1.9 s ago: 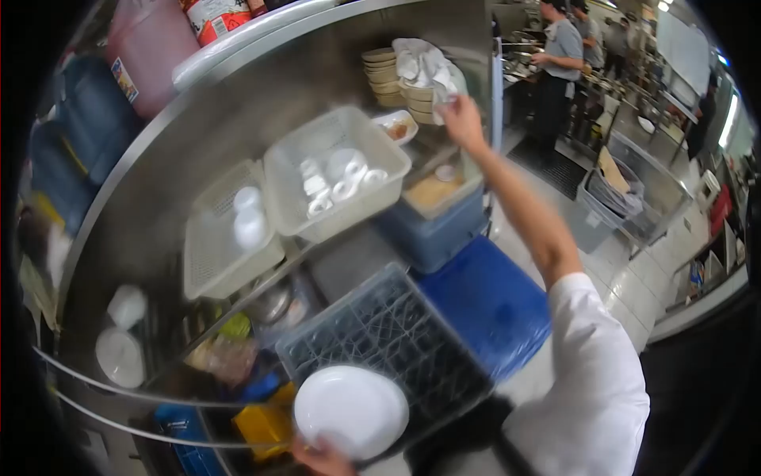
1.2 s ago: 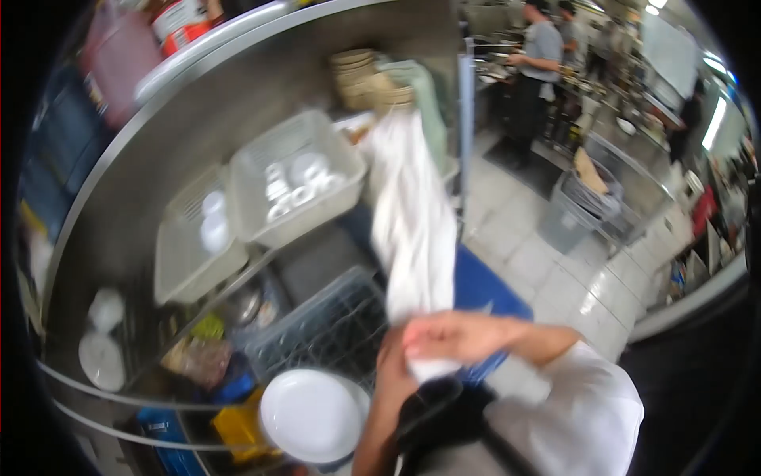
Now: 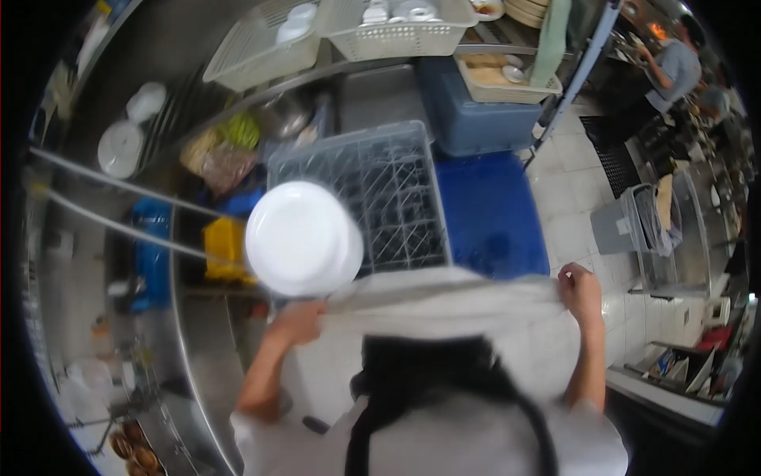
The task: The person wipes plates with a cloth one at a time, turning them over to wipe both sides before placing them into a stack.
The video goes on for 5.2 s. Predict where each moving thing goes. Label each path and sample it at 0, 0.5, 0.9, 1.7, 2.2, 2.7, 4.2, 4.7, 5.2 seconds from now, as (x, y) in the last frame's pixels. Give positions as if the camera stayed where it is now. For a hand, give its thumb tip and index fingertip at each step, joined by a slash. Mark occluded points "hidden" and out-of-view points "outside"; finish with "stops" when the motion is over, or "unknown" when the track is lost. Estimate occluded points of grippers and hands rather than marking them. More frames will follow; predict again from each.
white cloth: (440, 303) (392, 339) (311, 350) (302, 250) (293, 244) (336, 269) (434, 244) (450, 247) (426, 263)
stack of white plates: (298, 237) (298, 237) (298, 237) (298, 237) (289, 241) (351, 258) (432, 218) (434, 210) (438, 236)
left hand: (317, 334)/(323, 314) (307, 401)/(316, 378) (274, 395)/(275, 374) (235, 241)/(211, 224) (258, 258)/(251, 249) (306, 301)/(328, 265) (406, 259)/(411, 232) (399, 205)/(403, 185) (416, 181)/(437, 170)
right hand: (561, 285)/(560, 280) (480, 304)/(474, 303) (357, 374)/(327, 338) (356, 219)/(372, 204) (301, 214)/(320, 198) (324, 229)/(317, 205) (456, 254)/(462, 231) (495, 238)/(499, 214) (494, 233)/(454, 219)

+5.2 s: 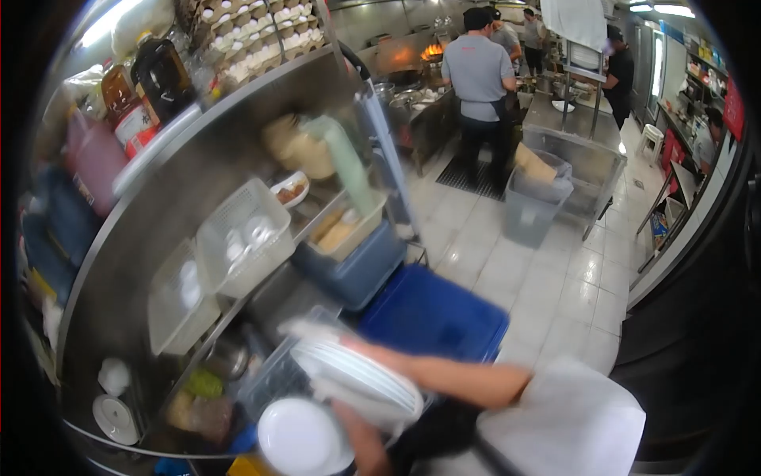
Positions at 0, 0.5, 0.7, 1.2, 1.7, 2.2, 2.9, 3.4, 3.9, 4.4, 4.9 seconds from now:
white cloth: (357, 395) (365, 412) (362, 416) (349, 339) (360, 416) (362, 400) (400, 411) (376, 387) (399, 380) (400, 384) (389, 415)
stack of white plates: (357, 375) (334, 380) (342, 376) (351, 387) (358, 387) (361, 381) (388, 390) (354, 377) (372, 363) (359, 372) (370, 384)
left hand: (319, 354)/(329, 338) (316, 408)/(322, 395) (312, 398)/(319, 387) (327, 390)/(328, 380) (337, 397)/(335, 394) (328, 386)/(320, 357) (348, 401)/(348, 395) (367, 407)/(370, 397) (355, 391)/(364, 380) (346, 395)/(352, 386) (342, 397)/(352, 389)
right hand: (358, 354)/(344, 362) (369, 379)/(352, 383) (379, 384)/(369, 368) (349, 353)/(337, 372) (352, 359)/(346, 373) (391, 359)/(376, 342) (408, 353)/(396, 374) (367, 346)/(369, 326) (420, 318)/(420, 311) (416, 316)/(419, 300) (381, 358)/(377, 367)

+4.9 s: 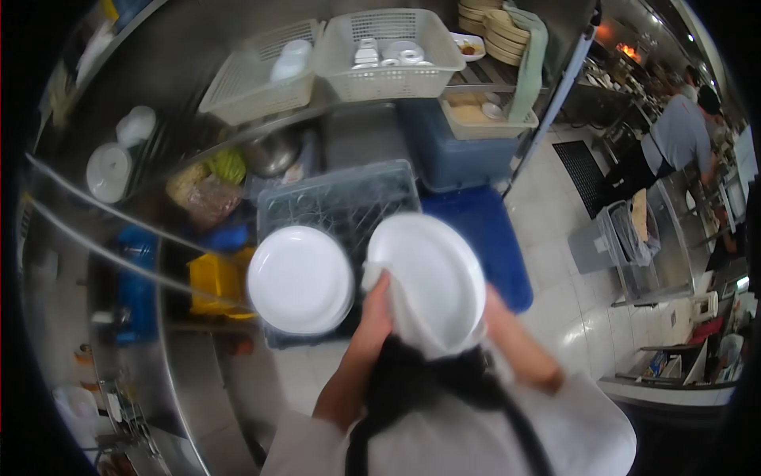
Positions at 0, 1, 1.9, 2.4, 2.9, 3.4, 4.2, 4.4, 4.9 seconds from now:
white cloth: (419, 324) (420, 277) (427, 318) (428, 328) (449, 302) (460, 296) (443, 311) (428, 283) (407, 285)
stack of white plates: (426, 280) (419, 272) (417, 265) (421, 274) (435, 256) (417, 259) (410, 254) (427, 260) (418, 267)
left hand: (385, 272)/(394, 268) (389, 303)/(389, 282) (379, 279)/(387, 271) (375, 279)/(382, 271) (398, 276)/(408, 271) (384, 279)/(389, 271) (375, 283)/(384, 275) (397, 294)/(399, 276) (390, 304)/(388, 279)
right hand: (467, 266)/(448, 270) (401, 281)/(397, 253) (453, 278)/(458, 259) (488, 275)/(461, 272) (477, 248)/(490, 213) (551, 257)/(558, 250) (527, 270)/(494, 274) (400, 293)/(407, 278) (384, 300)/(382, 286)

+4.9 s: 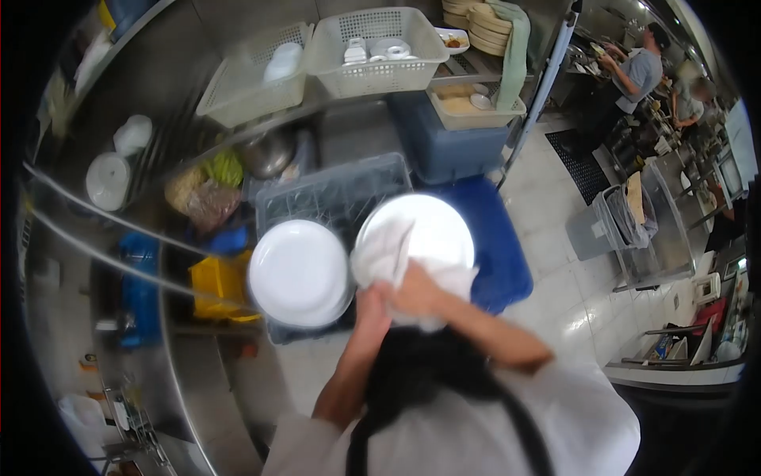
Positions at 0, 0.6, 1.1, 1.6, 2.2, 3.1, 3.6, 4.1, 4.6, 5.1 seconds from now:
white cloth: (404, 268) (426, 277) (429, 262) (424, 307) (464, 224) (398, 284) (407, 265) (424, 298) (388, 295) (410, 280)
stack of white plates: (414, 251) (416, 258) (417, 253) (399, 252) (421, 282) (421, 246) (438, 245) (429, 236) (414, 265) (424, 244)
left hand: (388, 289)/(386, 264) (397, 296)/(391, 270) (394, 287)/(391, 265) (364, 265)/(375, 257) (371, 264)/(381, 257) (373, 244)/(359, 224) (371, 220)/(377, 225) (381, 237)/(394, 223) (365, 287)/(380, 267) (390, 272)/(397, 257)
right hand: (381, 281)/(380, 268) (424, 240)/(437, 225) (404, 286)/(419, 255) (453, 294)/(434, 294) (466, 221)/(438, 234) (465, 270)/(456, 250) (493, 260)/(481, 244) (505, 259)/(470, 248) (456, 262)/(460, 243) (460, 234)/(488, 213)

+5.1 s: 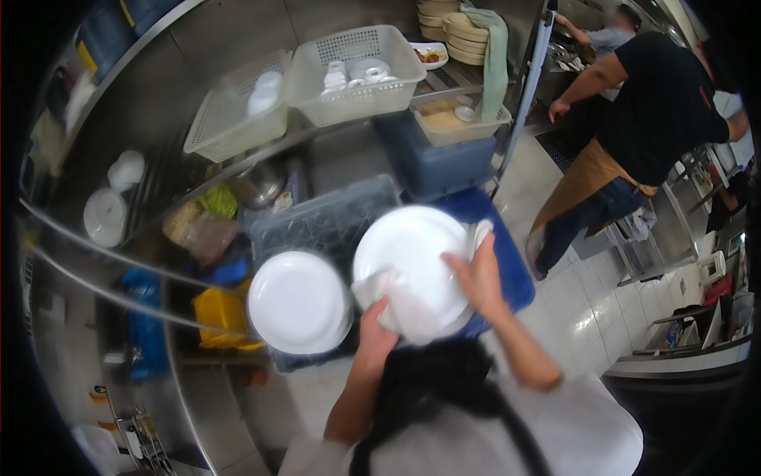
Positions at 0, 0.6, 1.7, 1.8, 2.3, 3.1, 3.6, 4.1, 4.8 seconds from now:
white cloth: (404, 306) (425, 304) (432, 313) (424, 289) (408, 311) (431, 301) (433, 303) (442, 242) (421, 326)
stack of white plates: (415, 269) (404, 264) (432, 285) (423, 282) (408, 283) (410, 286) (422, 284) (416, 294) (399, 279)
left hand: (384, 298)/(391, 283) (375, 293)/(382, 281) (396, 314)/(406, 301) (396, 323)/(405, 307) (384, 326)/(379, 301) (387, 328)/(389, 305) (395, 325)/(397, 304) (379, 302)/(390, 295) (357, 309)/(368, 298)
right hand: (449, 257)/(476, 232) (540, 251)/(548, 240) (439, 289)/(429, 278) (430, 274)/(425, 265) (437, 306)/(435, 300) (436, 309)/(438, 298) (442, 263)/(449, 248) (459, 250)/(431, 261) (449, 298)/(449, 271)

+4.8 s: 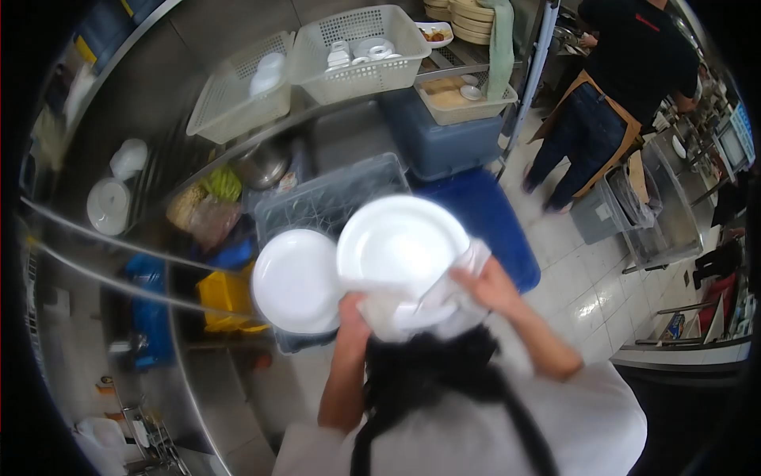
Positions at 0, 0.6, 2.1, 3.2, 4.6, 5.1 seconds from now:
white cloth: (426, 303) (401, 285) (394, 291) (345, 308) (309, 290) (294, 311)
stack of white plates: (404, 256) (385, 230) (420, 264) (357, 208) stops
left hand: (361, 286)/(372, 275) (360, 262)/(371, 251) (382, 273)/(391, 267) (269, 360)/(264, 356) (262, 294)/(251, 296) (256, 305)/(247, 287)
right hand: (455, 274)/(455, 247) (523, 236)/(524, 230) (453, 248)/(433, 252) (430, 211)/(426, 217) (309, 247)/(326, 231) (313, 254)/(318, 234)

